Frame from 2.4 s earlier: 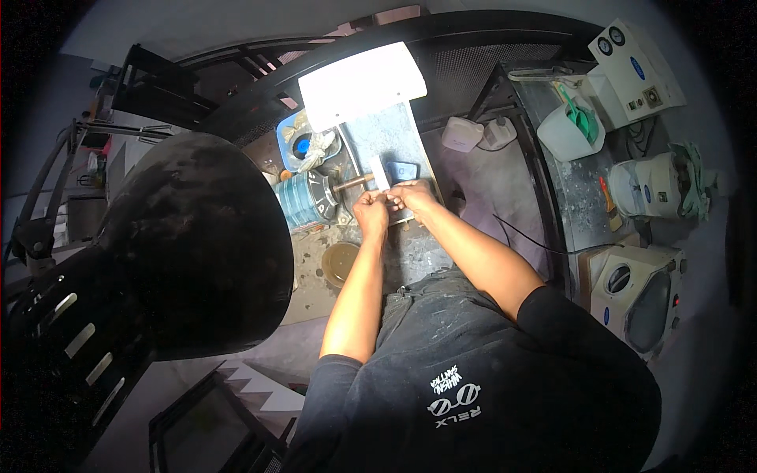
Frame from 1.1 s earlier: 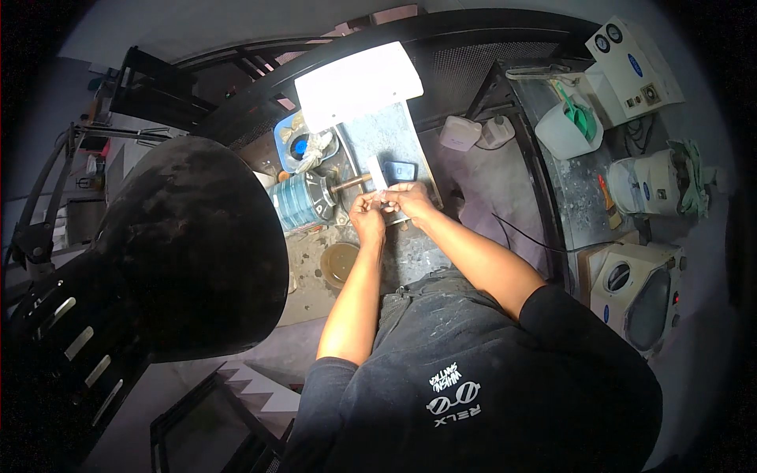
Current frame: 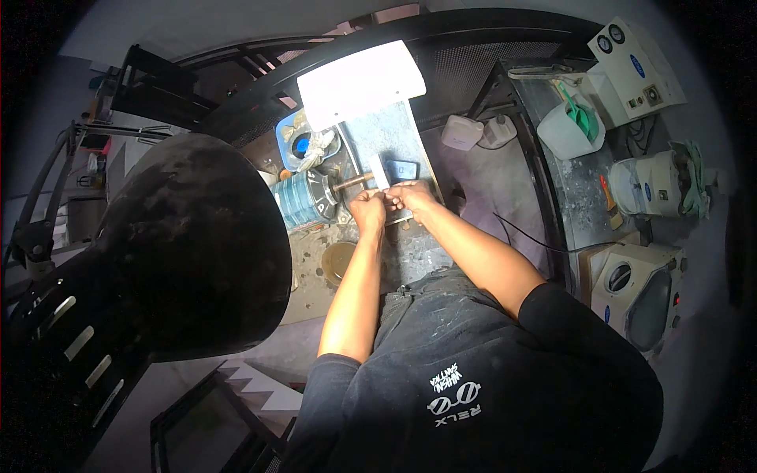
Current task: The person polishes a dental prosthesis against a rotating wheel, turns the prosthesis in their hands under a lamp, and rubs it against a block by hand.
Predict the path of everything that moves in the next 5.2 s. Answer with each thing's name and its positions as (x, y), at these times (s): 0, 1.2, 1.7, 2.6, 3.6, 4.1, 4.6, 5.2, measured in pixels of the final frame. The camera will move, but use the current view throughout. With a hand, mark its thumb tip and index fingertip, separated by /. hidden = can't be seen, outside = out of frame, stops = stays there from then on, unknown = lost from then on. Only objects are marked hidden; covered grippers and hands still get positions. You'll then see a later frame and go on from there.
small pink dental prosthesis: (384, 193) (375, 197) (368, 225) (379, 222) (388, 195) stops
left hand: (380, 188)/(385, 188) (371, 193)/(374, 191) (365, 219)/(368, 212) (378, 219)/(380, 212) (385, 189)/(387, 187) stops
right hand: (387, 187)/(388, 188) (379, 192)/(380, 193) (379, 221)/(377, 219) (391, 230)/(390, 224) (391, 192)/(388, 194) stops

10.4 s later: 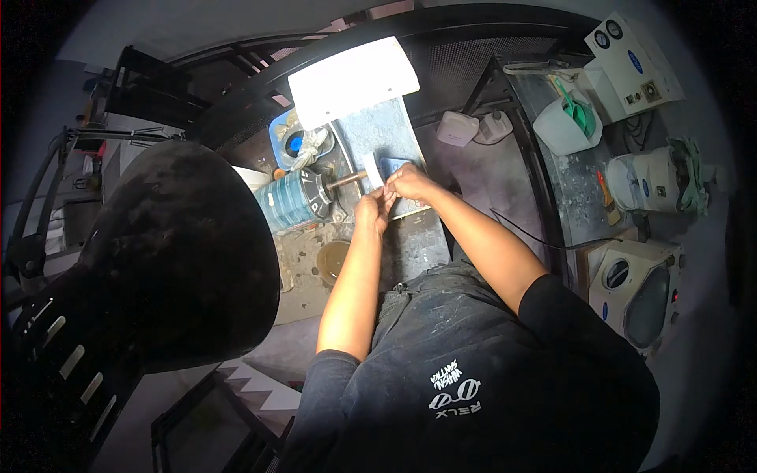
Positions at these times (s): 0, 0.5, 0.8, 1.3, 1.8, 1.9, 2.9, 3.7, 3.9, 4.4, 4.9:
small pink dental prosthesis: (387, 187) (380, 191) (384, 191) (381, 191) (378, 193) (379, 192) (377, 193) (383, 192) (381, 192) (380, 192) (370, 206)
left hand: (378, 185)/(383, 182) (375, 187)/(376, 185) (379, 188)/(380, 186) (376, 186)/(379, 184) (371, 187)/(376, 185) (371, 186)/(375, 184) (370, 189)/(377, 186) (377, 188)/(379, 185) (376, 186)/(378, 183) (372, 188)/(379, 185) (368, 203)/(368, 199)
right hand: (388, 186)/(385, 189) (379, 190)/(378, 194) (385, 190)/(384, 191) (381, 188)/(381, 191) (375, 188)/(376, 192) (376, 188)/(377, 192) (377, 190)/(376, 194) (382, 190)/(382, 194) (379, 187)/(378, 189) (378, 187)/(378, 191) (376, 203)/(375, 206)

